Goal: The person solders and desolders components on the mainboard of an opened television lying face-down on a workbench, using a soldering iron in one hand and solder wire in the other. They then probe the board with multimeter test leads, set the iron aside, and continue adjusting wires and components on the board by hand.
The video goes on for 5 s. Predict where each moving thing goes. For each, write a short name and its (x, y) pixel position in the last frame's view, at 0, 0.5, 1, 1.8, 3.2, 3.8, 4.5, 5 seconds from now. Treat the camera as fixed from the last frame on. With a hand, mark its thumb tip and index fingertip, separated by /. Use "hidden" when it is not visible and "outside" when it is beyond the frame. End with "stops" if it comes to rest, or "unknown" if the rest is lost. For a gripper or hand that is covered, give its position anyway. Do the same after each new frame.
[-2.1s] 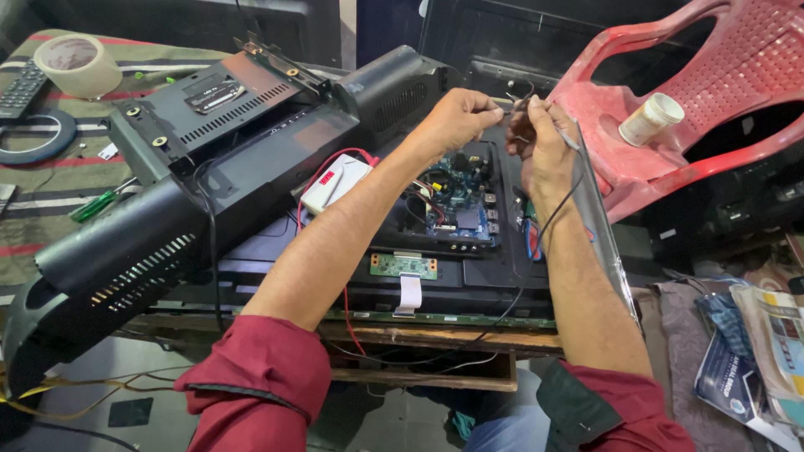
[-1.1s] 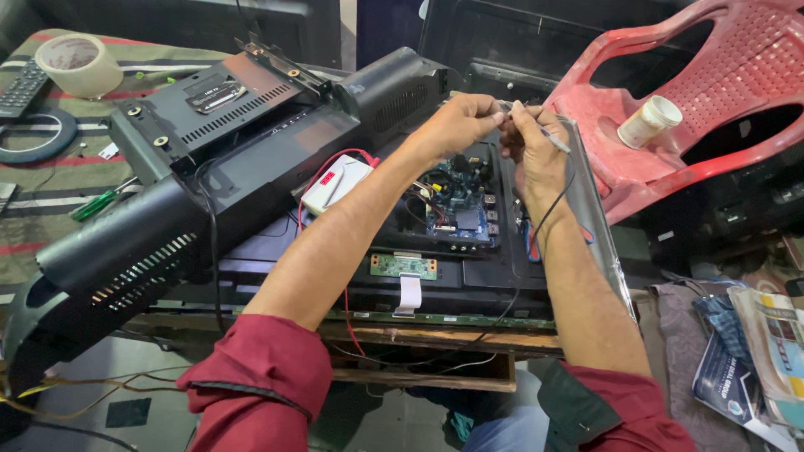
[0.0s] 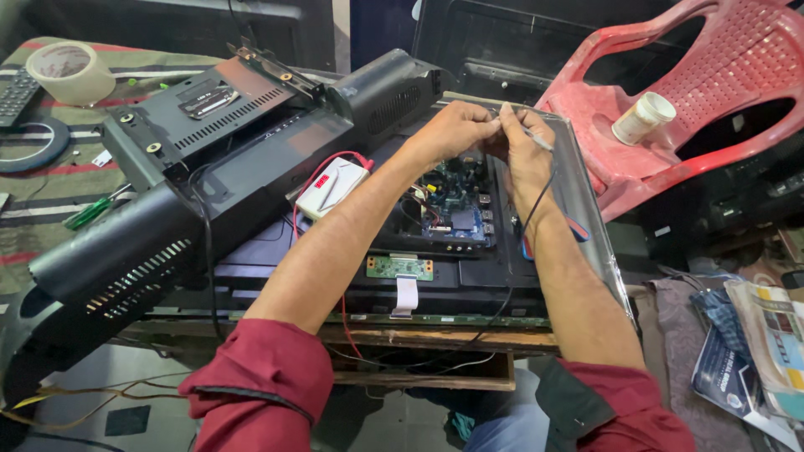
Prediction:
grey test probe with black lead: (536, 138) (535, 141) (547, 138) (541, 134) (523, 136) (529, 135) (520, 136) (533, 138)
left hand: (503, 121)/(495, 141) (494, 135)/(486, 148) (492, 138)/(487, 150) (472, 122)/(483, 118) (472, 111)/(479, 117) (472, 111)/(479, 118) (486, 124)/(484, 137) (482, 122)/(490, 122)
right hand: (508, 107)/(501, 124) (509, 108)/(499, 124) (528, 96)/(515, 112) (513, 107)/(503, 119) (493, 118)/(487, 116) (501, 122)/(491, 117) (495, 114)/(493, 125) (507, 107)/(500, 120)

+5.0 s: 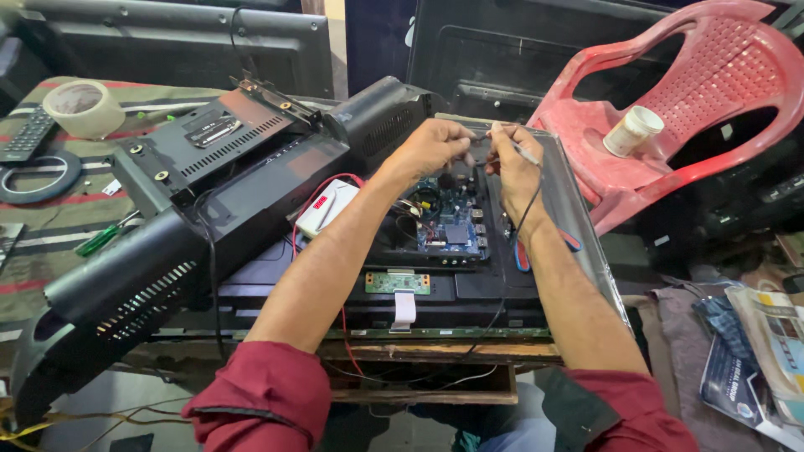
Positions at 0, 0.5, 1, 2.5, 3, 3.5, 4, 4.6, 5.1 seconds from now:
grey test probe with black lead: (524, 153) (520, 151) (522, 152) (495, 160) (504, 155) (492, 138) (504, 128) (500, 136) (495, 135)
thin red and black wires with connector: (481, 133) (482, 126) (479, 134) (469, 120) (474, 124) (465, 121) (457, 117) (463, 111) (465, 110)
left hand: (474, 140)/(482, 140) (467, 134)/(467, 145) (471, 135)/(469, 151) (460, 116)/(461, 124) (468, 130)/(461, 134) (462, 143)/(456, 140) (451, 120)/(446, 110) (452, 128)/(451, 126) (457, 128)/(459, 122)
right hand: (497, 125)/(491, 138) (490, 126)/(485, 137) (489, 132)/(488, 145) (470, 138)/(475, 149) (481, 131)/(478, 146) (469, 110)/(468, 128) (469, 95)/(469, 118) (468, 108)/(463, 124) (462, 122)/(461, 122)

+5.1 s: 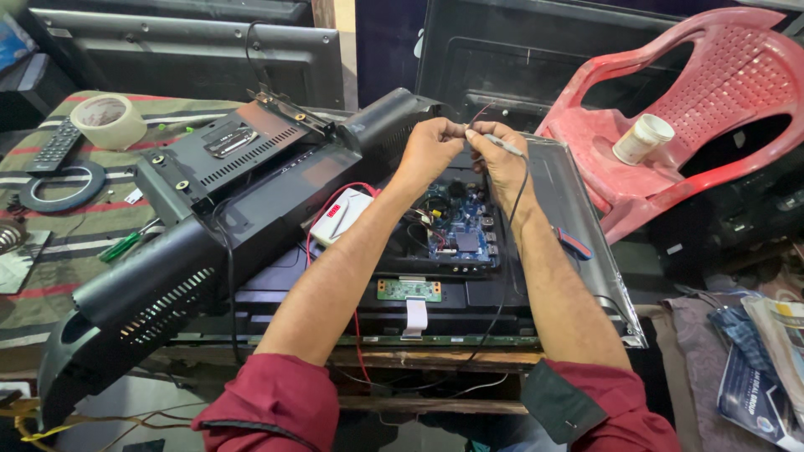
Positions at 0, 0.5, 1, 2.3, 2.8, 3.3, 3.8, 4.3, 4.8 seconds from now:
grey test probe with black lead: (504, 144) (498, 147) (484, 154) (474, 156) (482, 153) (500, 148) (495, 149) (482, 157) (489, 154)
grey test probe with red lead: (422, 217) (422, 217) (422, 217) (415, 200) (419, 195) (418, 206) stops
thin red and black wires with connector: (474, 119) (472, 118) (466, 120) (454, 120) (458, 120) (479, 121) (468, 121) stops
left hand: (466, 137)/(468, 132) (469, 135)/(471, 138) (458, 143)/(466, 132) (446, 122)/(450, 127) (451, 130)/(453, 132) (463, 136)/(468, 137) (460, 135)/(458, 144) (456, 119)/(460, 125) (459, 125)/(460, 129)
right hand: (471, 131)/(470, 131) (473, 130)/(469, 136) (469, 135)/(476, 135) (443, 148)/(439, 144) (455, 142)/(453, 150) (471, 129)/(465, 134) (470, 134)/(468, 138) stops

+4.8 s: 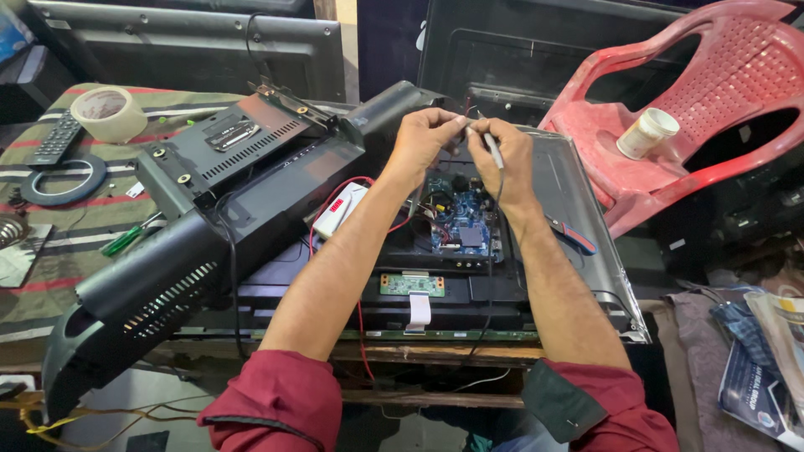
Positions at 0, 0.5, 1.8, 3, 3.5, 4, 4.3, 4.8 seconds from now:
grey test probe with black lead: (492, 148) (491, 146) (504, 142) (515, 137) (517, 136) (525, 139) (518, 138) (496, 145)
thin red and black wires with connector: (469, 113) (467, 114) (474, 113) (477, 115) (476, 113) (483, 122) (485, 116) (468, 119)
left hand: (462, 118)/(463, 123) (462, 117)/(464, 126) (469, 125)/(466, 134) (467, 125)/(474, 126) (471, 129)/(471, 126) (473, 137)/(479, 128) (480, 132)/(479, 134) (459, 116)/(461, 124)
right hand: (472, 134)/(472, 130) (468, 129)/(469, 131) (475, 127)/(472, 131) (500, 113)/(496, 122) (494, 124)/(487, 118) (498, 113)/(487, 126) (487, 118)/(485, 125) (472, 125)/(468, 133)

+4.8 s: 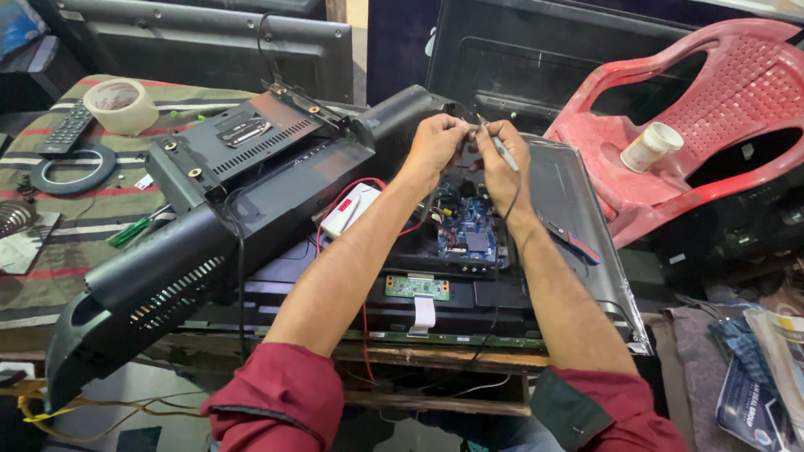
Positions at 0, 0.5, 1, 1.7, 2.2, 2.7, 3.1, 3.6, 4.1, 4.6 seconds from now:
grey test probe with black lead: (504, 152) (522, 149) (531, 151) (526, 149) (522, 149) (520, 151) (518, 151) (511, 157) (528, 149) (531, 152)
thin red and black wires with connector: (476, 126) (485, 125) (489, 124) (494, 128) (493, 126) (492, 128) (489, 127) (485, 127) (495, 125) (487, 122)
left hand: (467, 122)/(469, 130) (477, 118)/(481, 126) (482, 135)/(485, 131) (481, 130)/(490, 136) (489, 139)/(492, 139) (495, 139)/(488, 145) (491, 141)/(486, 144) (479, 130)/(469, 137) (494, 130)/(492, 137) (481, 128)/(487, 130)
right hand: (480, 131)/(476, 139) (499, 121)/(495, 128) (513, 116)/(500, 127) (508, 120)/(498, 134) (499, 121)/(491, 132) (499, 120)/(494, 137) (497, 122)/(492, 138) (494, 122)/(492, 142) (506, 119)/(501, 138) (511, 116)/(494, 131)

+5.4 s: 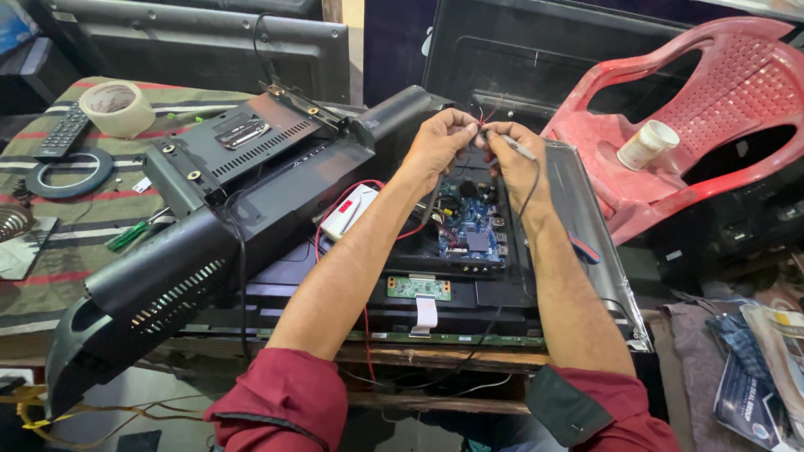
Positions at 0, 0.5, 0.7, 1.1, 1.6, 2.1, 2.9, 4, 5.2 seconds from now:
grey test probe with black lead: (518, 147) (525, 146) (523, 147) (519, 148) (487, 158) (485, 161) (502, 144) (522, 138) (511, 147)
thin red and black wires with connector: (481, 119) (481, 120) (483, 120) (482, 122) (483, 129) (476, 129) (477, 133) (471, 133) (470, 134)
right hand: (491, 134)/(485, 133) (509, 135)/(499, 136) (497, 126)/(491, 136) (487, 133)/(481, 134) (479, 142)/(483, 142) (481, 135)/(484, 131) (486, 117)/(482, 121) (508, 125)/(500, 121) (479, 132)/(473, 136)

